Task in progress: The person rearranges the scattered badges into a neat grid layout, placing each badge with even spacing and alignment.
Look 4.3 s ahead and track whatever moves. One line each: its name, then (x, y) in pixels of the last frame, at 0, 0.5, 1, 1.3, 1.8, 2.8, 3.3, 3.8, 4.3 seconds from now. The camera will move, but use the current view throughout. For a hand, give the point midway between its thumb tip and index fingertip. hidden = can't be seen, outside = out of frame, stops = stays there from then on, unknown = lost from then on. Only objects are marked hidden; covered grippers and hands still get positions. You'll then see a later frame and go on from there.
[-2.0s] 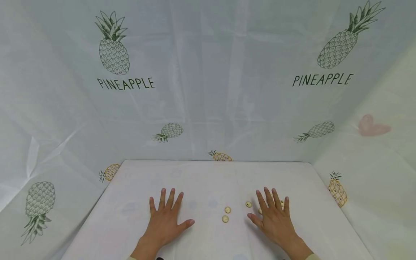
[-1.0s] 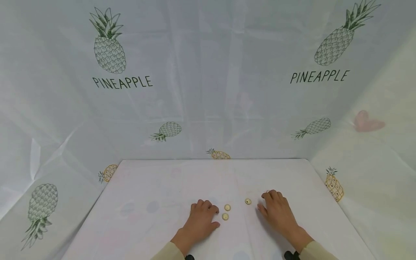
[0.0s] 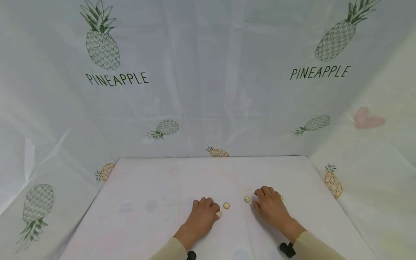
round gold badge: (218, 214) (211, 214) stops
round gold badge: (226, 205) (226, 205) (226, 205) (226, 205) (226, 204) (226, 204) (228, 198) (232, 179) (232, 179)
left hand: (220, 218) (211, 219) stops
right hand: (257, 202) (256, 201) (243, 202) (229, 208) (229, 207) (228, 208) (232, 200) (235, 182) (235, 182)

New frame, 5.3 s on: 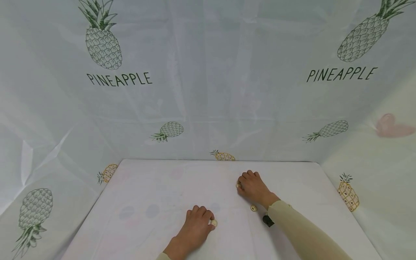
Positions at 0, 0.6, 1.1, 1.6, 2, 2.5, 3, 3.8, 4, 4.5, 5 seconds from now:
round gold badge with dark spot: (254, 208) (254, 208) (254, 208) (254, 208) (251, 209) (250, 209) (250, 209) (249, 204) (248, 202) (245, 194) (237, 184)
right hand: (242, 188) (242, 187) (249, 189) (259, 209) (254, 213) (253, 213) (253, 212) (253, 207) (252, 205) (248, 196) (240, 187)

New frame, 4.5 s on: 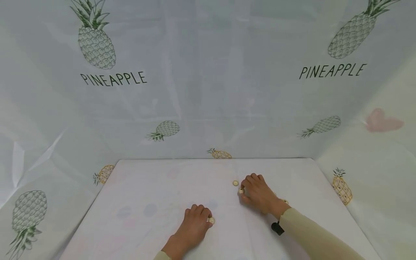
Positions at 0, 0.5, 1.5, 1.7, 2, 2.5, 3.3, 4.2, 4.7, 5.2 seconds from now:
round gold badge with dark spot: (241, 191) (234, 182) (223, 183) stops
right hand: (244, 194) (237, 185) (225, 186) (225, 186) (226, 186) (226, 185) (258, 188) (267, 215) stops

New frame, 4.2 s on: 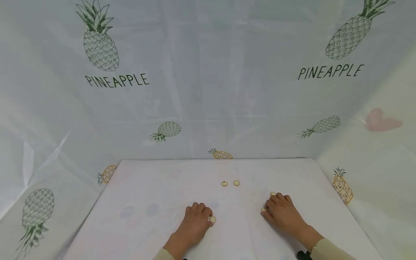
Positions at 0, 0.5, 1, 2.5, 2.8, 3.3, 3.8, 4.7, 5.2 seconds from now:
round gold badge: (263, 210) (262, 210) (260, 210) (249, 199) (238, 188) (221, 181) (211, 183) stops
right hand: (267, 214) (266, 215) (264, 215) (254, 202) (242, 191) (224, 185) (213, 186) (213, 187) (230, 183)

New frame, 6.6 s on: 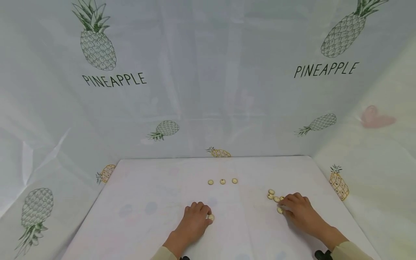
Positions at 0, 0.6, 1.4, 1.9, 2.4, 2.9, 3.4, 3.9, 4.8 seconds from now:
round gold badge: (280, 210) (276, 209) (275, 209) (257, 196) (241, 189) (236, 190) stops
right hand: (285, 213) (280, 213) (280, 211) (263, 198) (245, 191) (239, 193) (240, 193) (239, 193) (260, 189)

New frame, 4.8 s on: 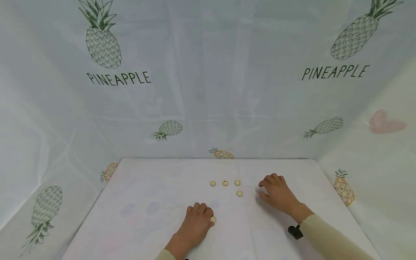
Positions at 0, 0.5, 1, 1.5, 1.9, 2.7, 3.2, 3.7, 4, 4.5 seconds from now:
round gold badge: (274, 199) (274, 199) (273, 199) (268, 202) (268, 202) (265, 198) (251, 193) (240, 192) (233, 192) (226, 193)
right hand: (263, 192) (285, 195) (277, 203) (272, 206) (272, 207) (270, 201) (256, 196) (243, 195) (236, 194) (230, 195)

